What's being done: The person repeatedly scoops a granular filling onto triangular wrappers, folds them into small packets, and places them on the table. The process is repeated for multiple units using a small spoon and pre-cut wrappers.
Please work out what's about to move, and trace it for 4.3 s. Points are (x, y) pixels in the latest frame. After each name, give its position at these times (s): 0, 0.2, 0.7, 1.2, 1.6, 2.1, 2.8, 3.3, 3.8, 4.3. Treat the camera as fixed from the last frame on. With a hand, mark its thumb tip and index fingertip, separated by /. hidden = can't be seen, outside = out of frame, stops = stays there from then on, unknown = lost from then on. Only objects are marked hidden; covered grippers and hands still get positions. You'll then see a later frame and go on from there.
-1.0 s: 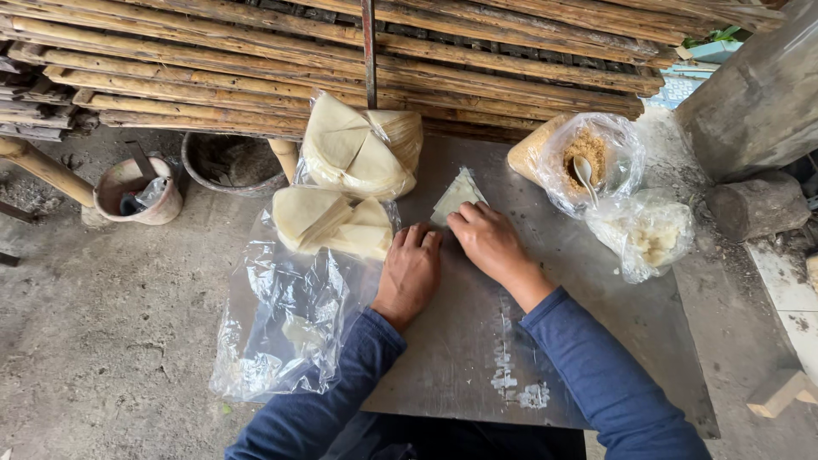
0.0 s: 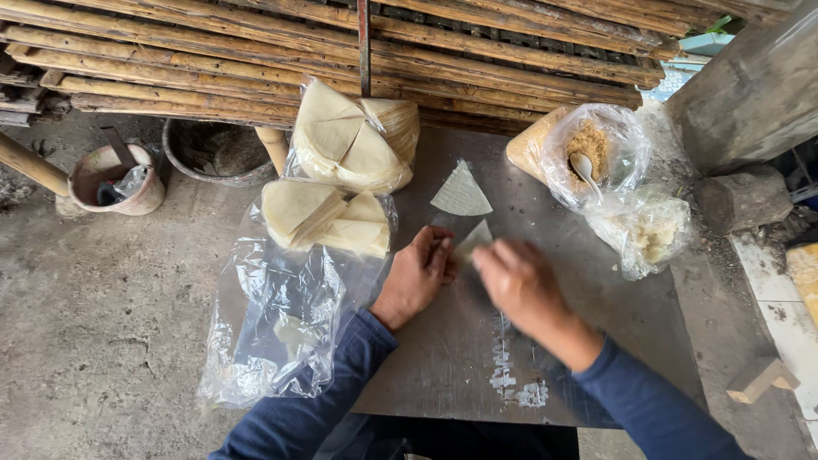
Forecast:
triangular pastry wrapper: (474, 243) (476, 264) (485, 278) stops
small white plastic spoon: (587, 174) (587, 174) (591, 169) (601, 161) (602, 166) (601, 166) (509, 270) (495, 283) (489, 286) (579, 210)
left hand: (448, 241)/(451, 238) (458, 258)/(449, 250) (460, 280)/(455, 266) (458, 286)/(455, 270) (458, 287)/(454, 271) (460, 287)/(455, 270) (452, 282)/(448, 268) (451, 281)/(446, 272) (447, 280)/(447, 271) (448, 274)/(449, 266)
right hand: (478, 261)/(479, 258) (473, 299)/(472, 287) (588, 189)/(604, 185) (609, 178)/(612, 171) (623, 175)/(621, 175) (625, 173)/(621, 171) (549, 273)/(543, 269) (527, 301)/(524, 292) (519, 304)/(513, 297) (609, 238)/(610, 234)

